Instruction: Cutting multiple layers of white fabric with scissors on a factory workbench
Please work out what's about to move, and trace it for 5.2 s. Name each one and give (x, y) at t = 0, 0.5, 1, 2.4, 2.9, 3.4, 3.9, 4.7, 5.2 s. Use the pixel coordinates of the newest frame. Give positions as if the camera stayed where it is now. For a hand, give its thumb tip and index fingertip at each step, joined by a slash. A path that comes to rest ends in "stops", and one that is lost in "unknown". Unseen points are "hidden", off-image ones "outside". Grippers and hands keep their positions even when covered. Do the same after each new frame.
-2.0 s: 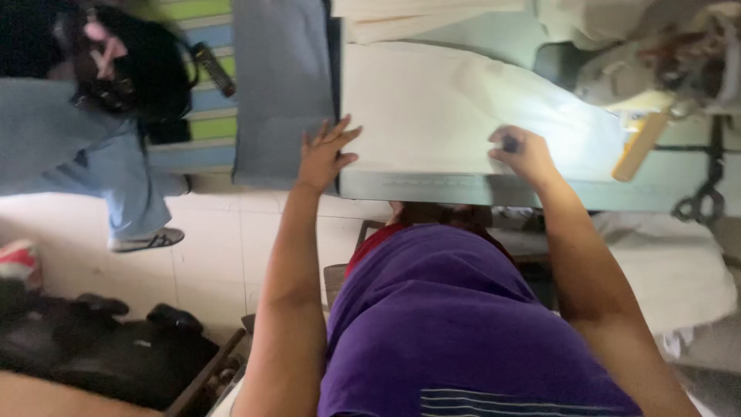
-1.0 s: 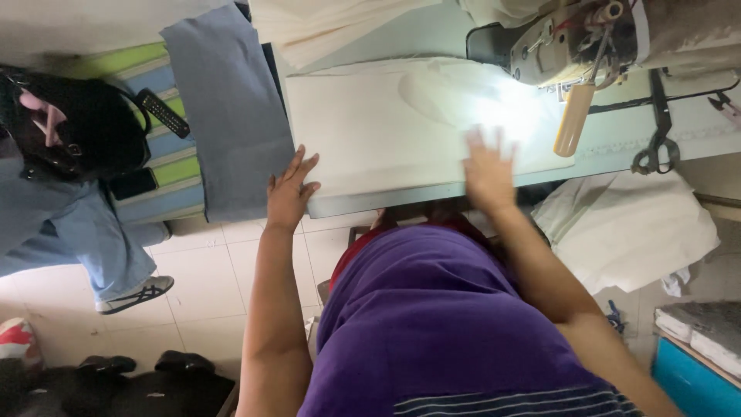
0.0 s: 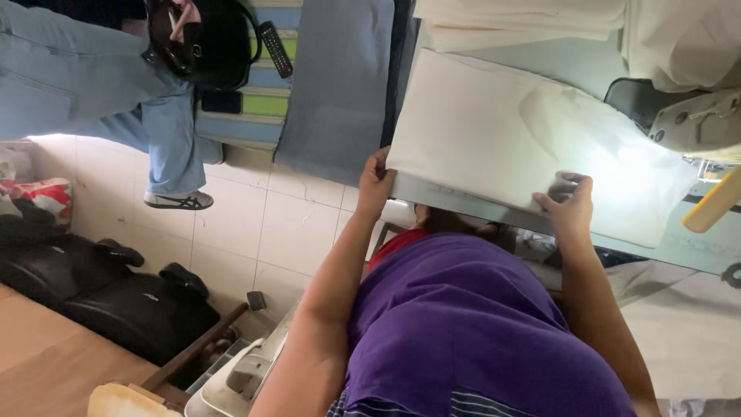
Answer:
folded white fabric: (509, 141) (513, 139) (516, 145) (516, 141) (516, 138) (517, 139) (521, 140) (515, 138) (519, 172)
left hand: (394, 167)/(387, 146) (392, 166)/(401, 141) (408, 159)/(422, 136) (405, 186)/(393, 151) (397, 170)/(395, 151) (394, 174)/(401, 149) (392, 175)/(391, 149) (396, 173)/(402, 158) (454, 175)/(461, 147)
right hand: (538, 194)/(567, 179) (534, 199)/(542, 185) (541, 198)/(549, 182) (542, 196)/(548, 183) (542, 194)/(547, 181) (546, 195)/(551, 179) (546, 193)/(553, 177) (543, 191)/(548, 172) (469, 168)/(471, 140)

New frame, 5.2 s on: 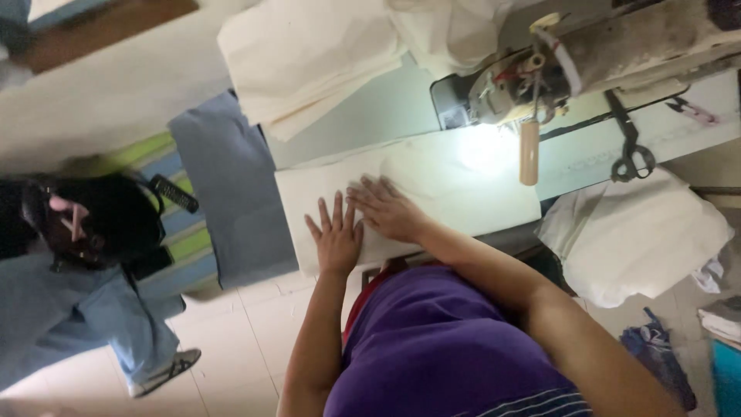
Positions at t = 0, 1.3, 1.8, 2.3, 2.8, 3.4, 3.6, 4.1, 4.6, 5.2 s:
folded white fabric: (405, 195) (390, 188) (388, 173) (379, 180) (378, 180) (371, 188) (373, 190) (366, 192) (356, 194) (348, 198)
large black scissors: (629, 137) (632, 139) (509, 250) (419, 247) (413, 254) (405, 241) (391, 235) (363, 230) (366, 211) (353, 197)
left hand: (361, 223)/(353, 199) (380, 180)/(376, 157) (379, 170)/(377, 145) (380, 191)/(376, 167) (380, 190)/(375, 166) (378, 197)/(374, 174) (380, 199)/(375, 175) (375, 173)/(368, 148) stops
right hand: (362, 218)/(346, 198) (620, 174)/(627, 166) (521, 287)/(516, 269) (434, 275)/(431, 266) (429, 280)/(431, 281) (423, 261)/(430, 264) (404, 248)/(414, 256) (392, 238)/(408, 244) (398, 216)/(408, 225) (390, 194)/(400, 214)

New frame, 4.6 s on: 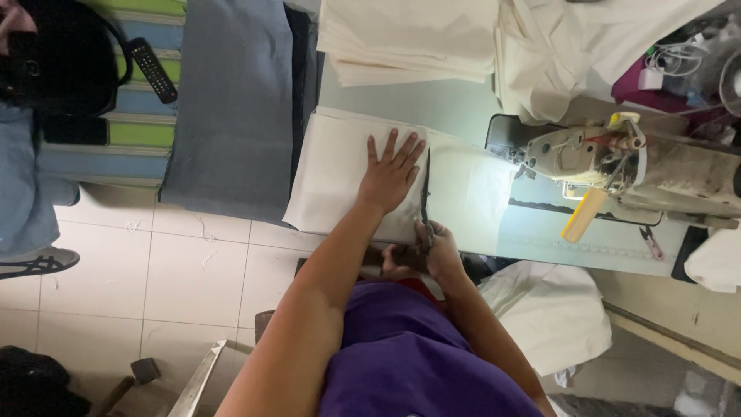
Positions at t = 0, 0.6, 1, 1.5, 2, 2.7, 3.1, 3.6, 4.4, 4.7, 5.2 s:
folded white fabric: (394, 180) (383, 178) (365, 178) (368, 179) (368, 179) (448, 173) (453, 160) stops
large black scissors: (425, 200) (428, 186) (431, 173) (488, 241) (506, 276) (481, 249) (489, 295) (472, 285) (467, 263) stops
white fabric offcut: hidden hidden (471, 193) (479, 200) (593, 88) hidden hidden hidden hidden hidden hidden
left hand: (417, 168)/(424, 143) (419, 170)/(423, 142) (419, 172)/(424, 143) (458, 207)/(470, 171) (562, 99)/(558, 81) (469, 214)/(488, 194) (449, 174)/(459, 147) (452, 204)/(463, 181) (459, 212)/(473, 191) stops
right hand: (416, 219)/(422, 232) (424, 196)/(421, 218) (427, 188)/(425, 206) (467, 272)/(474, 281) (492, 293)/(492, 299) (474, 289)/(480, 288) (483, 321)/(482, 326) (464, 311)/(460, 309) (458, 292)/(464, 306) (458, 292)/(465, 305) (455, 299)/(461, 308)

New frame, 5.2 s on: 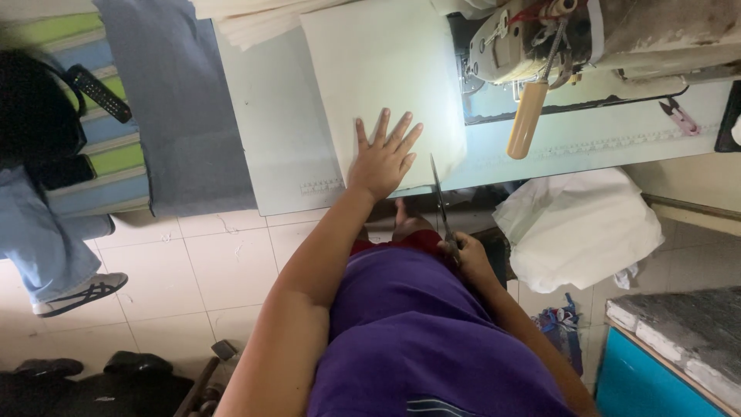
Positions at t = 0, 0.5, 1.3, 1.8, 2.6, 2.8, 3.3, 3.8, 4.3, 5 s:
folded white fabric: (384, 95) (384, 98) (385, 106) (386, 111) (381, 118) (379, 122) (378, 133) (378, 136) (373, 142) (377, 146)
large black scissors: (441, 206) (441, 207) (439, 205) (438, 201) (429, 187) (425, 187) (420, 179) (419, 170) (414, 157) (411, 152)
left hand: (413, 155)/(421, 127) (425, 171)/(426, 133) (424, 180)/(420, 137) (423, 188)/(416, 142) (399, 138)/(395, 104) (397, 142)/(392, 108) (395, 152)/(390, 119) (389, 111)/(390, 78) (391, 118)/(390, 83) (388, 113)/(387, 90)
right hand: (436, 242)/(447, 250) (434, 239)/(442, 248) (430, 243)/(441, 250) (429, 235)/(439, 243) (422, 218)/(430, 231) (418, 220)/(430, 235) (415, 209)/(423, 228) (418, 199)/(424, 218) (412, 183)/(425, 202) (405, 181)/(421, 197)

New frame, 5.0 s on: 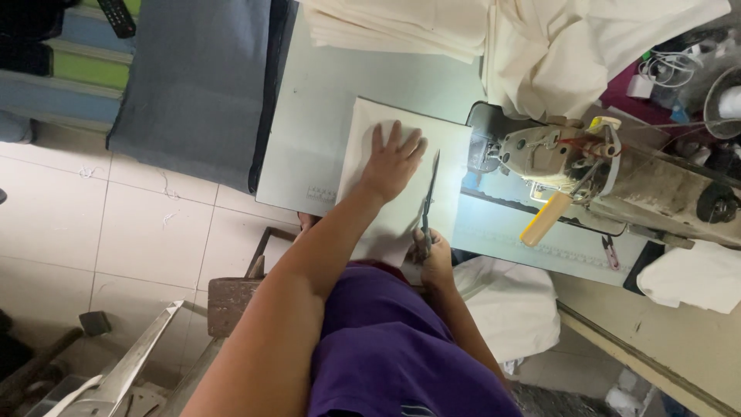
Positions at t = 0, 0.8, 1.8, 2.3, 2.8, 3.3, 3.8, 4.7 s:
folded white fabric: (399, 185) (398, 184) (395, 178) (396, 174) (361, 160) (402, 154) (409, 158) (402, 168)
large black scissors: (427, 203) (432, 179) (438, 171) (441, 168) (496, 278) (438, 254) (438, 256) (419, 239)
left hand: (420, 162)/(425, 142) (425, 160)/(429, 126) (425, 163)/(431, 128) (428, 163)/(433, 128) (361, 144)/(345, 113) (391, 210)/(403, 184) (407, 191)/(398, 185) (406, 201)/(421, 173)
right hand: (413, 226)/(420, 245) (422, 193)/(423, 213) (423, 184)/(425, 203) (420, 180)/(426, 200) (464, 287)/(461, 298) (421, 286)/(411, 278) (428, 292)/(413, 292) (417, 269)/(401, 266)

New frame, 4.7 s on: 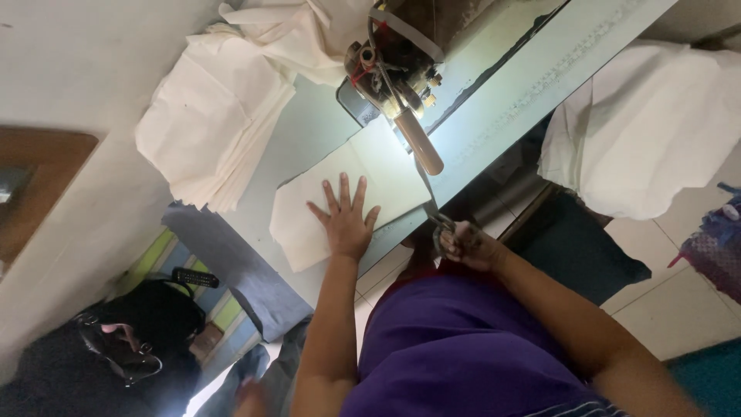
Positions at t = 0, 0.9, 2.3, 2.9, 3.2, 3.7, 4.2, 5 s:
folded white fabric: (347, 195) (357, 210) (232, 120) hidden hidden hidden hidden hidden
large black scissors: (432, 206) (437, 199) (480, 85) (487, 51) stops
loose white fabric sheet: (646, 127) (646, 127) (646, 127) (663, 126) (658, 127) (715, 147) (297, 223) (334, 200)
left hand: (379, 206)/(364, 178) (393, 227)/(383, 197) (287, 145)/(254, 122) (397, 200)/(383, 180) (392, 201)/(375, 185) (535, 244)/(532, 191) (210, 194)/(166, 184) (284, 235)/(287, 227)
right hand: (461, 224)/(449, 235) (456, 209)/(447, 228) (486, 100)/(512, 68) (581, 173)/(602, 167) (618, 179)/(614, 167) (576, 216)/(557, 215) (423, 213)/(429, 204) (418, 149)/(415, 156)

